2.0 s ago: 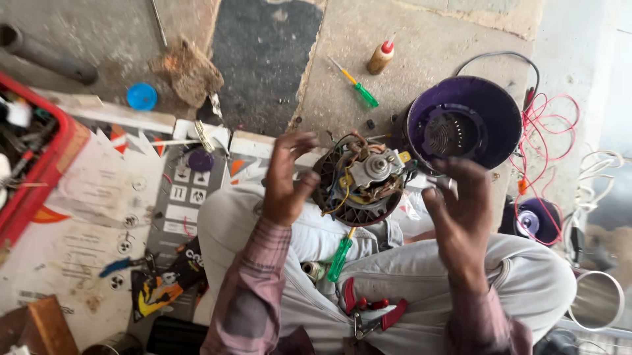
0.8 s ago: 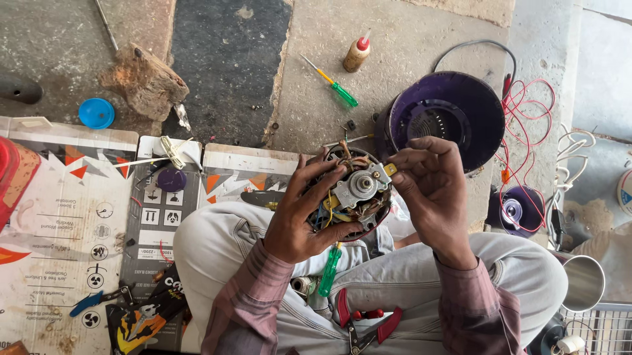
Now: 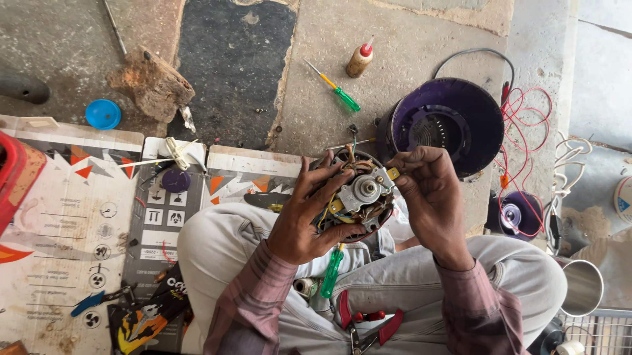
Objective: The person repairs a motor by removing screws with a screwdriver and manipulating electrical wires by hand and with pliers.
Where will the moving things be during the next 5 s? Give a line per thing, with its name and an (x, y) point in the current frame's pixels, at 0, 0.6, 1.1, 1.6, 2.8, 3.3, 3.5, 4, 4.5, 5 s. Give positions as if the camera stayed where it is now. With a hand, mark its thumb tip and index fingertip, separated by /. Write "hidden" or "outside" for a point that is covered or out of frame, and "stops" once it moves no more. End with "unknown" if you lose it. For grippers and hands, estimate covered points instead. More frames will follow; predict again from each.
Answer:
electric motor assembly on round plastic base: (358, 194) (353, 201) (361, 202) (365, 198) (358, 194) (358, 199) (360, 200) (355, 206) (350, 208) (350, 208)
short black wire piece: hidden hidden hidden hidden hidden hidden hidden hidden (319, 242) (301, 241)
left hand: (360, 233)/(348, 170) (348, 239)/(325, 165) (321, 202)/(314, 167) (337, 219)/(305, 150) (308, 235)/(303, 199) (313, 261)/(312, 216) (315, 260)/(312, 222) (313, 249)/(302, 219) (309, 246)/(297, 235) (295, 229)/(293, 219)
right hand: (397, 177)/(410, 157) (405, 198)/(425, 159) (333, 242)/(411, 209) (355, 230)/(400, 186) (354, 268)/(355, 261) (323, 267)/(326, 234) (319, 271)/(328, 238) (313, 272)/(320, 233) (348, 265)/(341, 227) (365, 278)/(359, 244)

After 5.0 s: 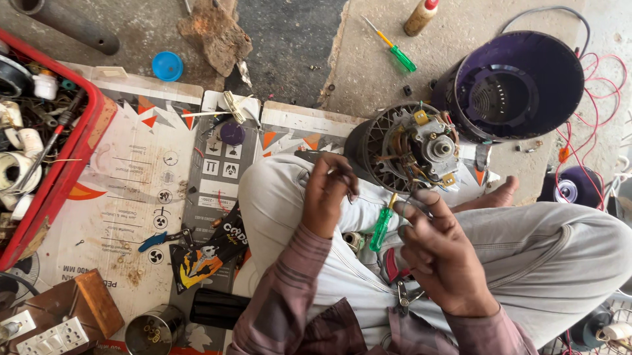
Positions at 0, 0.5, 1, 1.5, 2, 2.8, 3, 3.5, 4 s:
short black wire piece: (352, 192) (346, 201) (349, 174) (348, 169) (349, 169) (345, 177) (351, 166) hidden hidden
left hand: (346, 181)/(346, 170) (326, 168)/(326, 158) (337, 168)/(341, 162) (337, 170)/(340, 164) (335, 173)/(340, 164) (330, 182)/(322, 160) (349, 189)/(337, 163) (388, 167)/(386, 159) (395, 178)/(385, 147)
right hand: (423, 225)/(417, 193) (439, 226)/(439, 216) (446, 227)/(451, 217) (442, 231)/(449, 220) (420, 238)/(428, 231) (419, 233)/(440, 213) (410, 236)/(422, 218) (460, 214)/(459, 205) (453, 210)/(456, 204)

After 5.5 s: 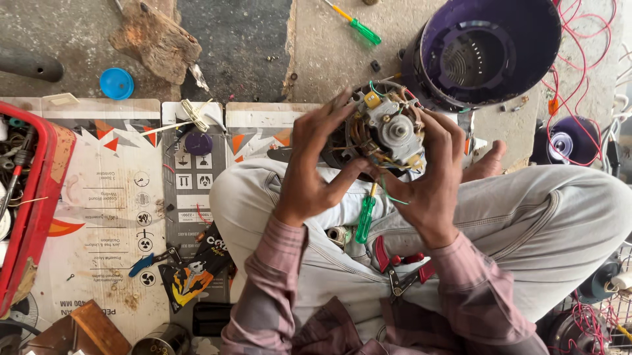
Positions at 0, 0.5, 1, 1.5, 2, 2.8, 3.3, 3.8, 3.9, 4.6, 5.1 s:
electric motor assembly on round plastic base: (387, 129) (408, 97) (414, 107) (410, 95) (404, 101) (389, 100) (389, 100) (393, 104) stops
short black wire piece: hidden (310, 112) (364, 66) hidden hidden hidden hidden hidden hidden hidden hidden
left hand: (364, 161)/(348, 107) (404, 123)/(369, 62) (420, 140)/(413, 90) (419, 120)/(408, 100) (393, 86)/(382, 82) (371, 90)/(359, 87) (398, 114)/(378, 95) (402, 119)/(381, 95) (403, 118)/(381, 94) (402, 113)/(372, 89) (405, 113)/(373, 87)
right hand: (367, 165)/(423, 111) (417, 135)/(428, 84) (421, 148)/(424, 96) (418, 136)/(473, 115) (435, 117)/(455, 105) (418, 108)/(425, 85) (425, 118)/(427, 105) (429, 116)/(432, 103) (428, 116)/(433, 102) (432, 114)/(440, 96) (428, 113)/(443, 94)

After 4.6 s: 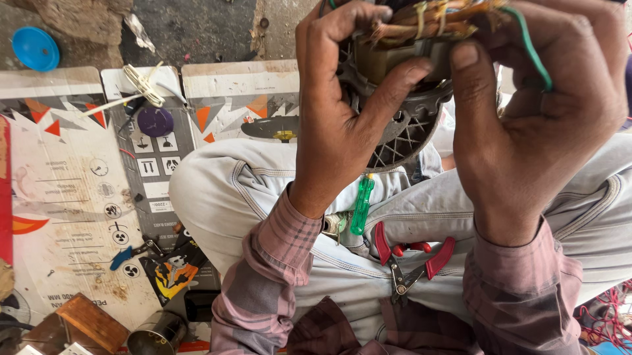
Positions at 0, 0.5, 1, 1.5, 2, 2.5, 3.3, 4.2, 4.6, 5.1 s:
electric motor assembly on round plastic base: (410, 54) (413, 49) (406, 51) (422, 46) (421, 38) (423, 67) (418, 77) (415, 82) (410, 88) (413, 91)
left hand: (423, 71)/(376, 31) (426, 72)/(378, 28) (417, 74)/(371, 26) (429, 80)/(385, 32) (420, 91)/(382, 39) (421, 127)/(390, 83) (408, 138)/(377, 94) (397, 144)/(382, 104) (394, 146)/(374, 98) (393, 153)/(324, 55)
right hand: (471, 73)/(488, 40) (465, 70)/(494, 37) (450, 63)/(489, 32) (479, 63)/(500, 48) (455, 78)/(496, 42) (457, 104)/(481, 95) (451, 115)/(478, 106) (451, 124)/(472, 114) (429, 138)/(461, 118) (434, 139)/(465, 125)

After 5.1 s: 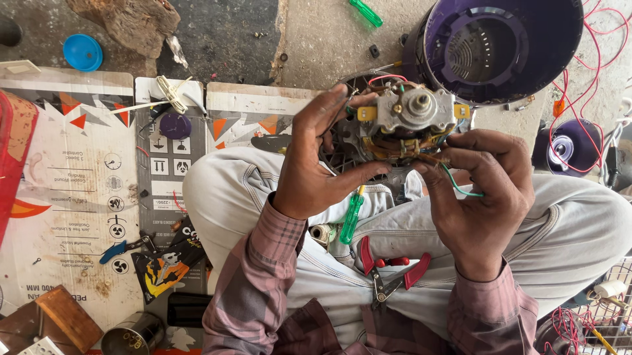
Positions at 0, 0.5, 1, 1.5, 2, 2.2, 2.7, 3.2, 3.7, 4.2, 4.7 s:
electric motor assembly on round plastic base: (403, 124) (409, 141) (408, 106) (384, 106) (377, 109) (383, 104) (388, 109) (389, 110) (386, 109) (388, 111) (389, 102)
short black wire piece: hidden hidden (307, 98) (304, 93) (284, 135) (278, 148) (323, 94) (322, 94) (319, 94) (319, 93) (330, 119)
left hand: (386, 172)/(340, 91) (387, 184)/(370, 112) (381, 166)/(317, 69) (362, 158)/(308, 65) (317, 163)/(252, 113) (290, 157)/(275, 139) (385, 153)/(379, 124) (380, 151)/(373, 125) (379, 154)/(372, 128) (380, 156)/(371, 128) (377, 144)/(361, 115)
right hand: (418, 163)/(441, 153) (423, 179)/(442, 175) (430, 148)/(458, 140) (396, 143)/(418, 139) (407, 152)/(429, 132) (403, 152)/(426, 126) (398, 150)/(416, 141) (404, 152)/(423, 141) (407, 155)/(425, 149) (398, 160)/(417, 164) (411, 186)/(426, 177)

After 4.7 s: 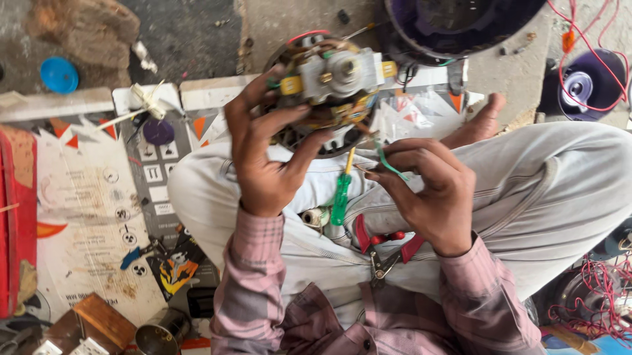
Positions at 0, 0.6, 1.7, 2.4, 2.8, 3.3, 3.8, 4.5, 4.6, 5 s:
electric motor assembly on round plastic base: (331, 91) (330, 89) (330, 103) (317, 107) stops
red-handled wire stripper pliers: (384, 258) (384, 258) (384, 258) (384, 258) (370, 258) (395, 274) (376, 297) (382, 298) (383, 300) (388, 308)
short black wire piece: (271, 118) (287, 150) (299, 131) (207, 227) (267, 261) (344, 304) (356, 303) (364, 298) (365, 302) (368, 313)
left hand: (332, 135)/(302, 109) (359, 210)/(354, 169) (340, 151)/(334, 142) (218, 248)/(201, 228) (263, 274)/(266, 263) (341, 317)/(333, 312) (355, 312)/(348, 308) (357, 314)/(361, 302) (360, 316)/(361, 303) (365, 317)/(366, 305)
right hand: (376, 173)/(388, 163) (337, 222)/(333, 209) (375, 145)/(396, 139) (480, 228)/(488, 221) (399, 277)/(395, 256) (392, 315)/(385, 286) (377, 341)/(357, 281) (377, 352)/(374, 277) (375, 352)/(372, 278) (377, 340)/(377, 289)

